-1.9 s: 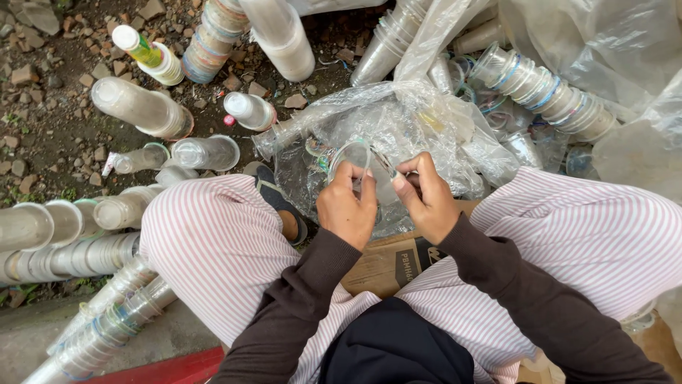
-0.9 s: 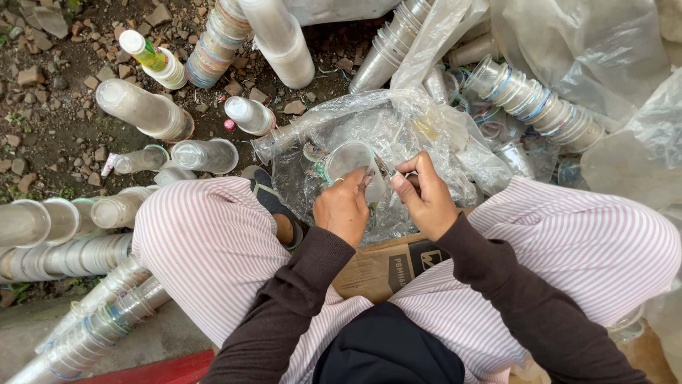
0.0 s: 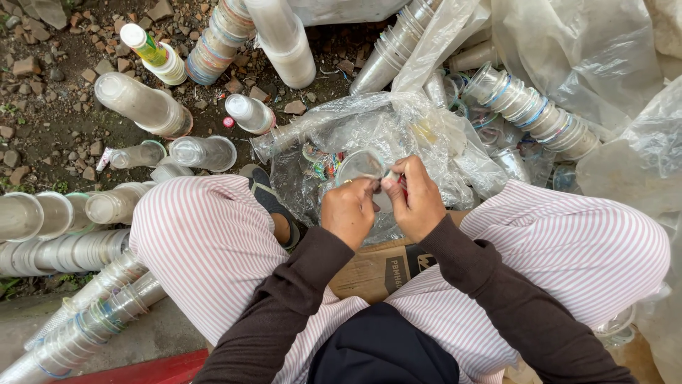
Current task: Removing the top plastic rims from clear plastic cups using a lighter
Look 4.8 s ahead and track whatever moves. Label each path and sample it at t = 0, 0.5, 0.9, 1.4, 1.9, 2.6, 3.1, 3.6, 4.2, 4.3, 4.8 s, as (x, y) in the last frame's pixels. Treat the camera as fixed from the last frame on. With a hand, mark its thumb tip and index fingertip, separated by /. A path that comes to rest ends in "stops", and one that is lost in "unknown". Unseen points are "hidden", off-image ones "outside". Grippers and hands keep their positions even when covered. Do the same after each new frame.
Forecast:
clear plastic cup: (361, 174) (382, 183) (374, 169) (374, 169) (379, 171) (365, 169) (347, 165) (353, 161) (364, 167) (373, 175) (364, 173)
red and white utility knife: (394, 178) (406, 177) (405, 176) (399, 186) (397, 158) (390, 185) (383, 178) (395, 184) (391, 180) (397, 166) (393, 186)
left hand: (374, 187)/(380, 195) (367, 175)/(370, 182) (375, 176)/(375, 190) (364, 174)/(377, 178) (371, 182)/(376, 185) (362, 177)/(368, 174) (360, 176)/(361, 176) (361, 173)/(365, 169) (369, 177)/(376, 180) (376, 184)/(381, 185) (361, 174)/(365, 174)
right hand: (388, 174)/(395, 170) (398, 177)/(401, 174) (398, 178)/(405, 172) (387, 188)/(399, 178) (392, 159)/(400, 155) (383, 193)/(387, 176) (378, 183)/(386, 171) (392, 186)/(393, 176) (390, 179)/(393, 171) (395, 167)/(397, 162) (391, 189)/(393, 178)

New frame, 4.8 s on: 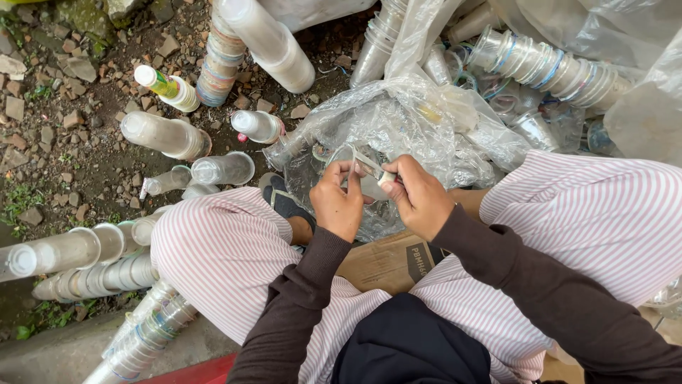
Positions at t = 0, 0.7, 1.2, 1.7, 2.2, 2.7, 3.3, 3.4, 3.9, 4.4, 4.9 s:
clear plastic cup: (357, 171) (363, 171) (361, 169) (351, 169) (378, 164) (365, 170) (356, 167) (357, 168) (374, 176) (367, 175) (356, 176)
red and white utility knife: (388, 178) (387, 159) (390, 174) (386, 170) (401, 157) (397, 170) (393, 175) (392, 174) (403, 168) (400, 170) (386, 169)
left hand: (354, 172)/(359, 171) (367, 178)/(371, 172) (354, 169)/(365, 163) (358, 174)/(363, 164) (375, 184)/(375, 182) (353, 178)/(359, 168) (364, 178)/(371, 176) (370, 182)/(378, 180) (361, 176)/(365, 180) (366, 182)/(377, 168) (363, 192)/(375, 173)
right hand: (385, 182)/(388, 170) (385, 156)/(385, 159) (383, 180)/(386, 170) (382, 172)/(384, 164) (394, 140)/(393, 157) (392, 177)/(392, 159) (388, 182)/(391, 166) (387, 177)/(392, 163) (401, 165)/(398, 160) (394, 170)/(398, 163) (389, 167)/(375, 157)

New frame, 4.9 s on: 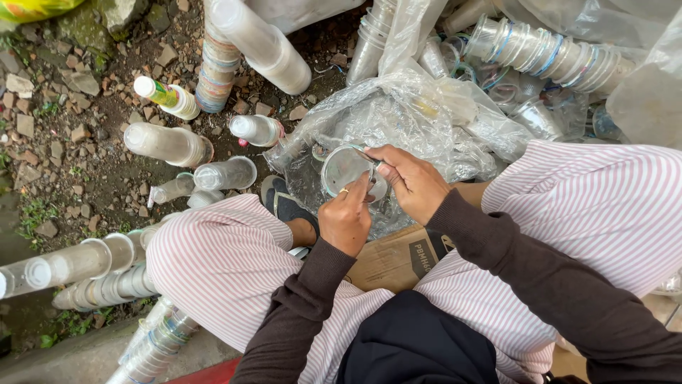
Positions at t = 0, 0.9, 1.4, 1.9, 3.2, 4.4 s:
clear plastic cup: (352, 174) (359, 159) (354, 163) (361, 172) (358, 147) (325, 166)
red and white utility knife: (380, 166) (398, 166) (387, 175) (387, 174) (408, 148) (382, 183)
left hand: (359, 190)/(370, 170) (375, 175)/(371, 167) (350, 174)/(351, 171) (357, 168)/(354, 168) (356, 175)/(322, 168) (344, 183)/(358, 196)
right hand: (383, 164)/(369, 155) (397, 144)/(379, 139) (378, 182)/(375, 151) (380, 166)/(363, 149) (389, 158)/(391, 157) (371, 193)/(378, 172)

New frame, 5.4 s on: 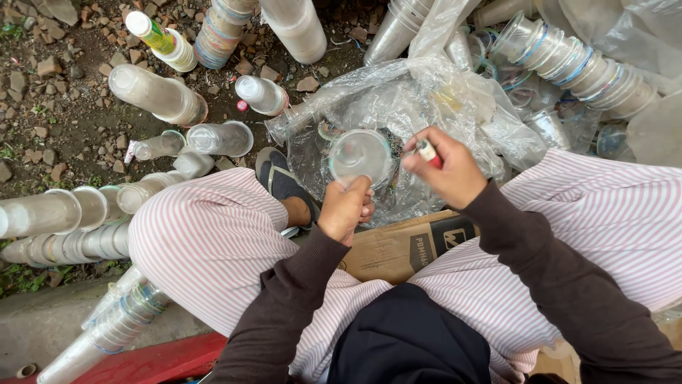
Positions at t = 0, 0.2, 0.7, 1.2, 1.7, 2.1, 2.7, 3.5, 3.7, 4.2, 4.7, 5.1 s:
clear plastic cup: (360, 159) (367, 158) (389, 162) (360, 161) (357, 156) (361, 155) (363, 159) (379, 163) (367, 153) (355, 153) (377, 163) (355, 152)
red and white utility knife: (428, 153) (420, 160) (443, 150) (407, 174) (405, 177) (412, 174) (401, 180) (408, 138) (409, 148) (398, 168) (400, 142) (406, 170)
left hand: (367, 183)/(371, 192) (370, 176)/(376, 187) (388, 174)/(386, 178) (375, 174)/(375, 177) (375, 170)/(375, 176) (378, 167)/(376, 169) (375, 175)/(356, 149) (392, 180)/(394, 182) (375, 169)/(374, 171) (366, 167)/(365, 169) (386, 176)/(389, 183) (369, 164)/(372, 170)
right hand: (404, 158)/(408, 151) (393, 169)/(403, 173) (412, 155)/(420, 166) (401, 179)/(404, 153) (403, 185)/(385, 151) (411, 164)/(392, 150) (394, 192)/(385, 153) (405, 141)/(408, 130) (405, 152)/(403, 141) (390, 176)/(397, 159) (393, 148)/(398, 139) (398, 175)/(402, 162)

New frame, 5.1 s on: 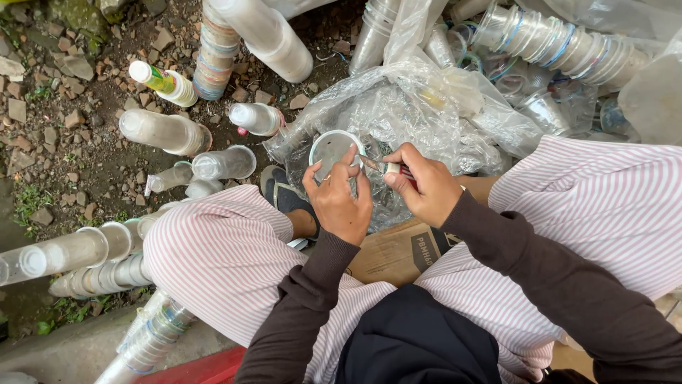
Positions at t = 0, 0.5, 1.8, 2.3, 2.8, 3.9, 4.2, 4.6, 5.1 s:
clear plastic cup: (340, 158) (355, 162) (345, 159) (346, 160) (357, 156) (346, 141) (358, 141) (362, 143) (368, 144)
red and white utility knife: (393, 170) (395, 166) (381, 178) (375, 172) (395, 167) (404, 163) (409, 156) (440, 127) (417, 152)
left hand: (356, 168)/(358, 174) (365, 174)/(368, 180) (358, 173)/(359, 173) (359, 174)/(362, 177) (364, 163)/(361, 164) (362, 169)/(329, 151) (363, 165)/(323, 144) (362, 166)/(331, 144) (357, 170)/(336, 131)
right hand: (385, 175)/(388, 162) (388, 167)/(376, 145) (376, 183)/(362, 155) (368, 176)/(363, 153) (388, 170)/(377, 143) (382, 168)/(382, 173) (393, 166)/(390, 170) (404, 129)/(415, 124) (391, 154)/(402, 141)

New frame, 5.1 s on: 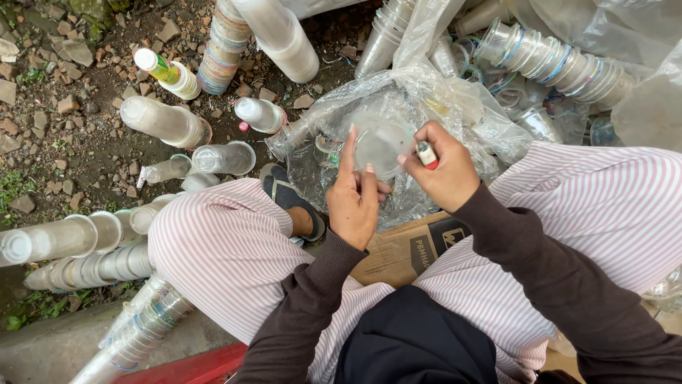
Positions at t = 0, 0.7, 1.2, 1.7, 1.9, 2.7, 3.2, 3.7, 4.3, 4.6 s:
clear plastic cup: (380, 144) (383, 149) (388, 151) (385, 146) (380, 142) (330, 140) (327, 146) (331, 148) (328, 148) (336, 145)
red and white utility knife: (427, 155) (410, 163) (418, 165) (458, 147) (448, 144) (390, 182) (402, 166) (399, 168) (406, 159) (412, 153)
left hand: (369, 170)/(349, 130) (364, 172)/(356, 134) (375, 172)/(366, 133) (373, 169)/(362, 130) (373, 167)/(345, 135) (337, 159)/(362, 181) (346, 165)/(362, 181) (349, 166)/(364, 186) (342, 169)/(354, 188) (348, 169)/(360, 188)
right hand: (401, 155)/(412, 143) (391, 172)/(403, 117) (396, 172)/(408, 117) (443, 124)/(439, 122) (415, 150)/(422, 146) (378, 192)/(385, 172) (392, 175)/(402, 153) (390, 178)/(400, 157) (384, 166)/(385, 156) (393, 158)/(389, 156)

